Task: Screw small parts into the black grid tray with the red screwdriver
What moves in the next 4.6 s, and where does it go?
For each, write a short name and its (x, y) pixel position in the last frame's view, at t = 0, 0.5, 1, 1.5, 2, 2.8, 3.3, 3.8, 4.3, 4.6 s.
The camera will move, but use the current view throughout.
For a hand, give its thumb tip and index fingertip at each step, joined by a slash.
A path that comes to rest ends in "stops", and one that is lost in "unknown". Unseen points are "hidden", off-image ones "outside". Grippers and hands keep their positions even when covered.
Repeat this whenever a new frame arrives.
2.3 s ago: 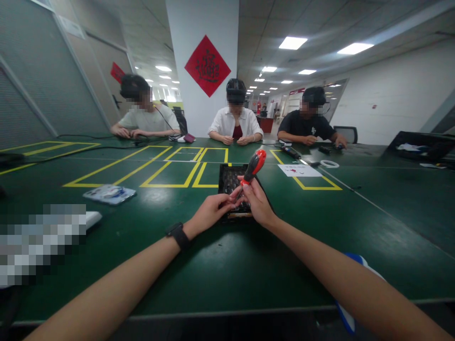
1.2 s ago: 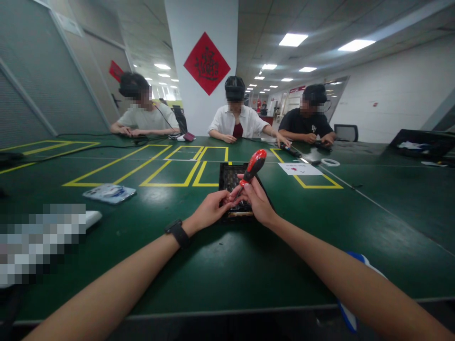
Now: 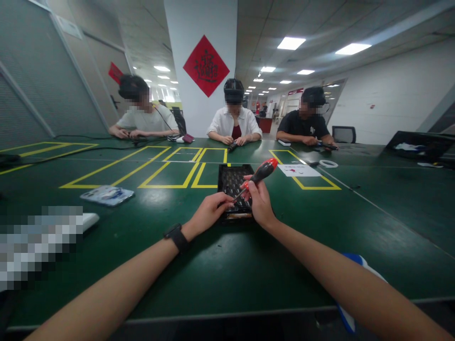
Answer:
red and black screwdriver: (258, 176) (258, 178) (257, 179) (262, 177) (261, 178) (260, 177) (256, 177) (260, 178) (272, 174) (269, 177)
left hand: (232, 203)/(235, 203) (221, 197)/(219, 188) (219, 198)/(218, 186) (217, 196)/(218, 191) (222, 195)/(220, 196) (221, 195)/(221, 195) (221, 196)/(222, 196) (221, 196)/(220, 187) (214, 194)/(217, 186) (230, 197)/(234, 203)
right hand: (252, 182)/(247, 178) (250, 180)/(249, 179) (247, 184)/(246, 180) (255, 178)/(251, 177) (254, 180)/(249, 178) (253, 179)/(249, 178) (245, 184)/(241, 175) (249, 182)/(243, 176) (263, 181)/(257, 181) (258, 187)/(254, 185)

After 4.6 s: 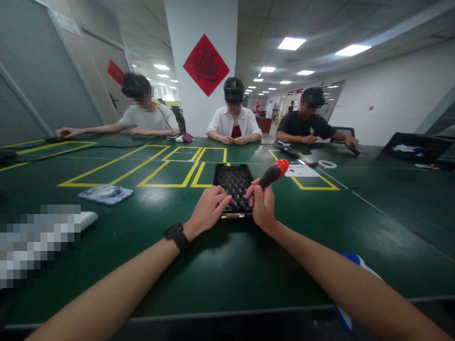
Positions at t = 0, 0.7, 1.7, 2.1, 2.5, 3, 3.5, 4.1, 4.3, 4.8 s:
red and black screwdriver: (269, 177) (266, 179) (275, 176) (275, 177) (269, 174) (260, 161) (257, 168) (258, 166) (260, 164) (253, 163)
left hand: (229, 197)/(233, 203) (231, 200)/(237, 209) (232, 200)/(239, 208) (221, 190)/(230, 191) (212, 196)/(218, 185) (247, 197)/(243, 195) (244, 204)/(241, 203) (243, 201)/(242, 204) (244, 202)/(240, 202) (245, 204)/(242, 202)
right hand: (257, 187)/(253, 185) (255, 189)/(250, 186) (271, 177)/(263, 181) (273, 173)/(266, 179) (263, 170)/(261, 175) (252, 169)/(250, 170) (252, 178)/(246, 175) (252, 179)/(246, 173) (253, 179)/(247, 172) (252, 179)/(244, 174)

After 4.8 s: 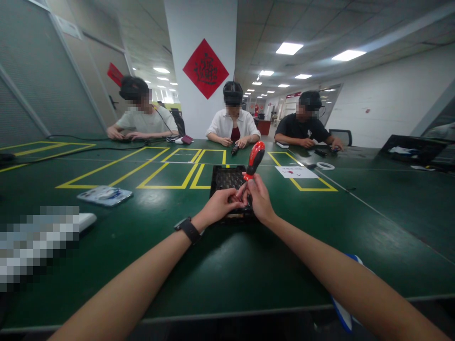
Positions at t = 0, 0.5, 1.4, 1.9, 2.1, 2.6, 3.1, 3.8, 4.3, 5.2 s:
red and black screwdriver: (252, 165) (255, 166) (251, 164) (252, 165) (254, 166) (256, 167) (259, 167) (255, 166) (255, 167) (259, 178)
left hand: (244, 205)/(241, 204) (244, 203)/(238, 204) (241, 202)/(241, 205) (241, 202)/(240, 204) (242, 203)/(241, 203) (242, 201)/(243, 200) (243, 202)/(242, 203) (243, 204)/(241, 205) (241, 204)/(241, 205) (211, 192)/(213, 187)

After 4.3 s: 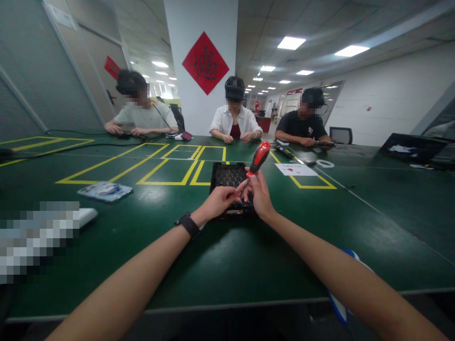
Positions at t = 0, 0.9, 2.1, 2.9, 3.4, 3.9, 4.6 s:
red and black screwdriver: (256, 163) (259, 174) (262, 179) (264, 181) (264, 180) (258, 180) (254, 185)
left hand: (241, 200)/(241, 201) (211, 188)/(213, 183) (224, 191)/(222, 185) (224, 189)/(227, 188) stops
right hand: (253, 176)/(247, 171) (251, 177)/(250, 173) (263, 175)/(258, 180) (264, 176)/(260, 181) (262, 176)/(256, 181) (253, 179)/(251, 179) (238, 189)/(234, 187)

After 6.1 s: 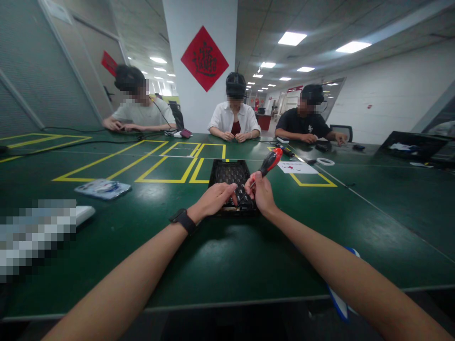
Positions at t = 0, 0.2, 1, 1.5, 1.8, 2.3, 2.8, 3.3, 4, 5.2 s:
red and black screwdriver: (265, 168) (265, 167) (266, 167) (268, 166) (268, 167) (268, 164) (263, 161) (258, 162) stops
left hand: (236, 184)/(238, 203) (238, 186)/(238, 205) (238, 187)/(238, 205) (238, 187)/(239, 205) (238, 187)/(238, 205) (248, 202)/(242, 199) (246, 199)/(242, 198) stops
right hand: (260, 172)/(251, 183) (258, 172)/(250, 183) (261, 171)/(252, 182) (262, 171)/(253, 183) (263, 171)/(254, 182) (260, 170)/(251, 179) (256, 173)/(249, 170) stops

